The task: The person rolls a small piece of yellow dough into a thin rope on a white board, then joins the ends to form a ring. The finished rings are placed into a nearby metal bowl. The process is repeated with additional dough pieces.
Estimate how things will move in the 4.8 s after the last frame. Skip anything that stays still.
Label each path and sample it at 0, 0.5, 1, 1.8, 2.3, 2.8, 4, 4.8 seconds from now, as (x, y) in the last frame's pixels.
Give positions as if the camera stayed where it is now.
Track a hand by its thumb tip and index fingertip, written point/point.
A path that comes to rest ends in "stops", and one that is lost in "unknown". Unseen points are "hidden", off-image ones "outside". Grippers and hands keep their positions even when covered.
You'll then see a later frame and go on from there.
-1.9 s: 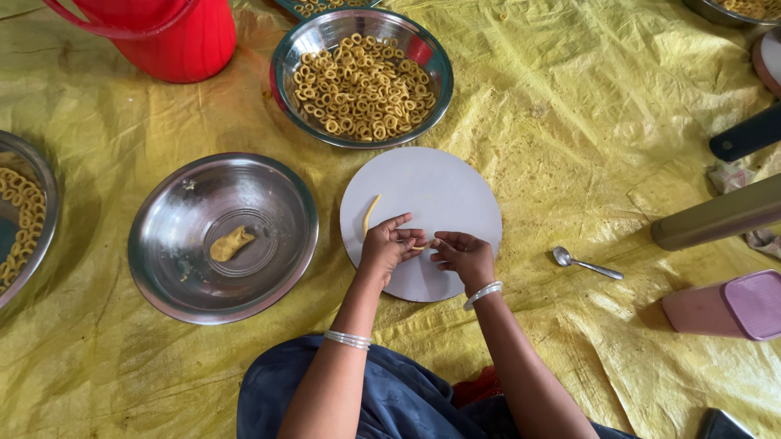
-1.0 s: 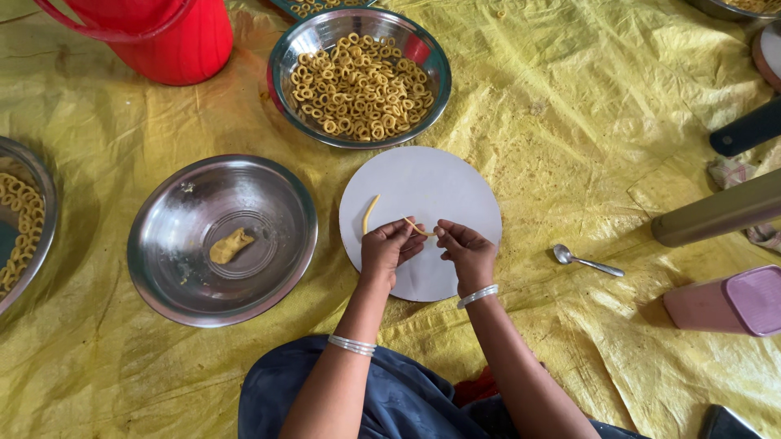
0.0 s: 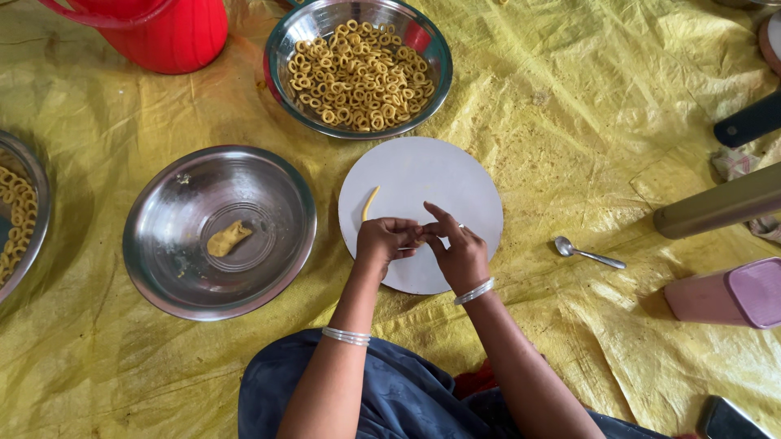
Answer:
short yellow dough strand (ring piece): (420, 239) (418, 244) (415, 249) (416, 245) (419, 246) (414, 242) (418, 205) hidden
left hand: (417, 227)/(417, 224) (415, 234)/(408, 218) (417, 240)/(407, 220) (417, 240)/(407, 222) (415, 239)/(410, 221) (410, 232)/(405, 219) (372, 219)/(362, 205) (368, 219)/(372, 206)
right hand: (423, 233)/(427, 204) (422, 244)/(419, 235) (423, 248)/(425, 241) (439, 238)/(431, 230) (422, 244)/(424, 235) (421, 243)/(424, 237) (426, 197)/(416, 195) (441, 225)/(435, 230)

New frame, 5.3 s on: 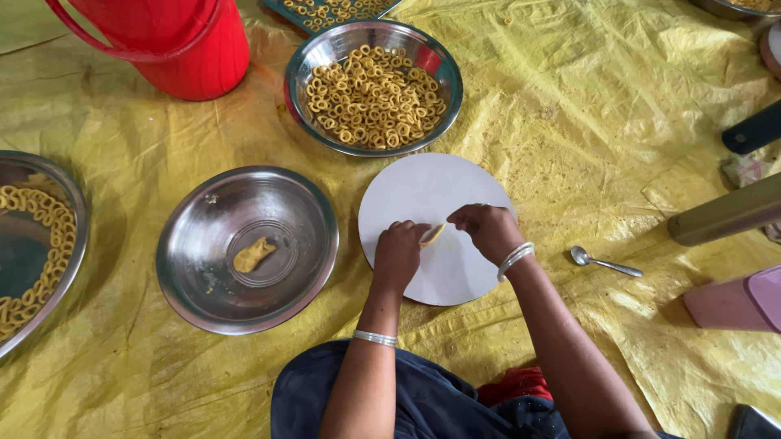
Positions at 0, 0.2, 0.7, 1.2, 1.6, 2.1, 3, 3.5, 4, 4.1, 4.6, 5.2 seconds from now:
yellow dough rope: (432, 235) (429, 237) (419, 231) (427, 233) (422, 219) (429, 217) (442, 213) hidden hidden hidden (414, 214) (421, 255)
left hand: (420, 243)/(428, 227) (415, 248)/(421, 235) (396, 237)/(398, 235) (405, 233)/(413, 230) (372, 225)/(375, 216) (367, 218)/(372, 207) (367, 254)/(351, 216) (366, 254)/(351, 216) (361, 250)/(349, 215) (361, 250)/(349, 216) (369, 255)/(350, 215) (361, 248)/(351, 215)
right hand: (465, 219)/(452, 216) (469, 214)/(456, 210) (450, 236)/(444, 223) (445, 226)/(443, 227) (424, 238)/(441, 201) (387, 250)/(404, 201) (382, 183)/(419, 148) (406, 262)/(431, 211) (387, 192)/(413, 152) (390, 231)/(414, 188) (399, 175)/(424, 139) (434, 305)/(443, 250)

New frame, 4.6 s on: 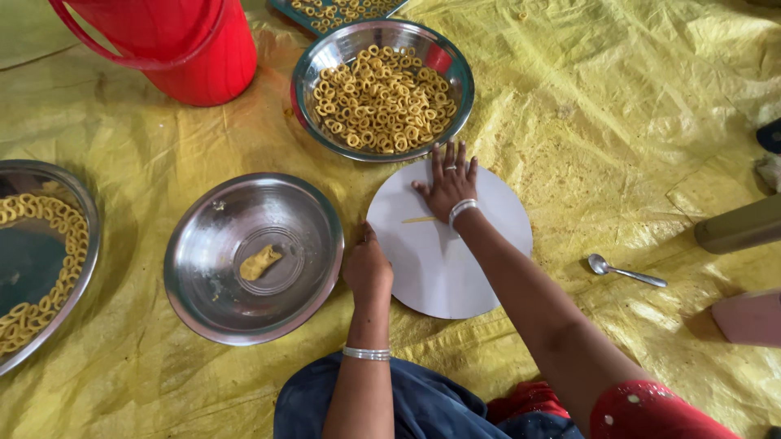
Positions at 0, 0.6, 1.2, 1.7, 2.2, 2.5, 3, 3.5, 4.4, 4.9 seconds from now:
yellow dough rope: (427, 219) (433, 263) (427, 223) (429, 217) (440, 247) (438, 219) (448, 249) (438, 216) (426, 219) (455, 227)
left hand: (380, 262)/(361, 222) (373, 255)/(362, 221) (379, 259)/(362, 222) (376, 258)/(362, 221) (385, 264)/(365, 223) (387, 263)/(363, 219) (389, 264)/(365, 221) (386, 266)/(364, 223) (385, 263)/(363, 219) (364, 228)/(358, 214)
right hand: (412, 180)/(437, 142) (446, 315)/(456, 259) (421, 240)/(438, 192) (422, 218)/(444, 177) (420, 296)/(431, 241) (405, 221)/(417, 179) (408, 306)/(412, 249) (399, 216)/(411, 172) (420, 209)/(435, 167) (383, 205)/(415, 161)

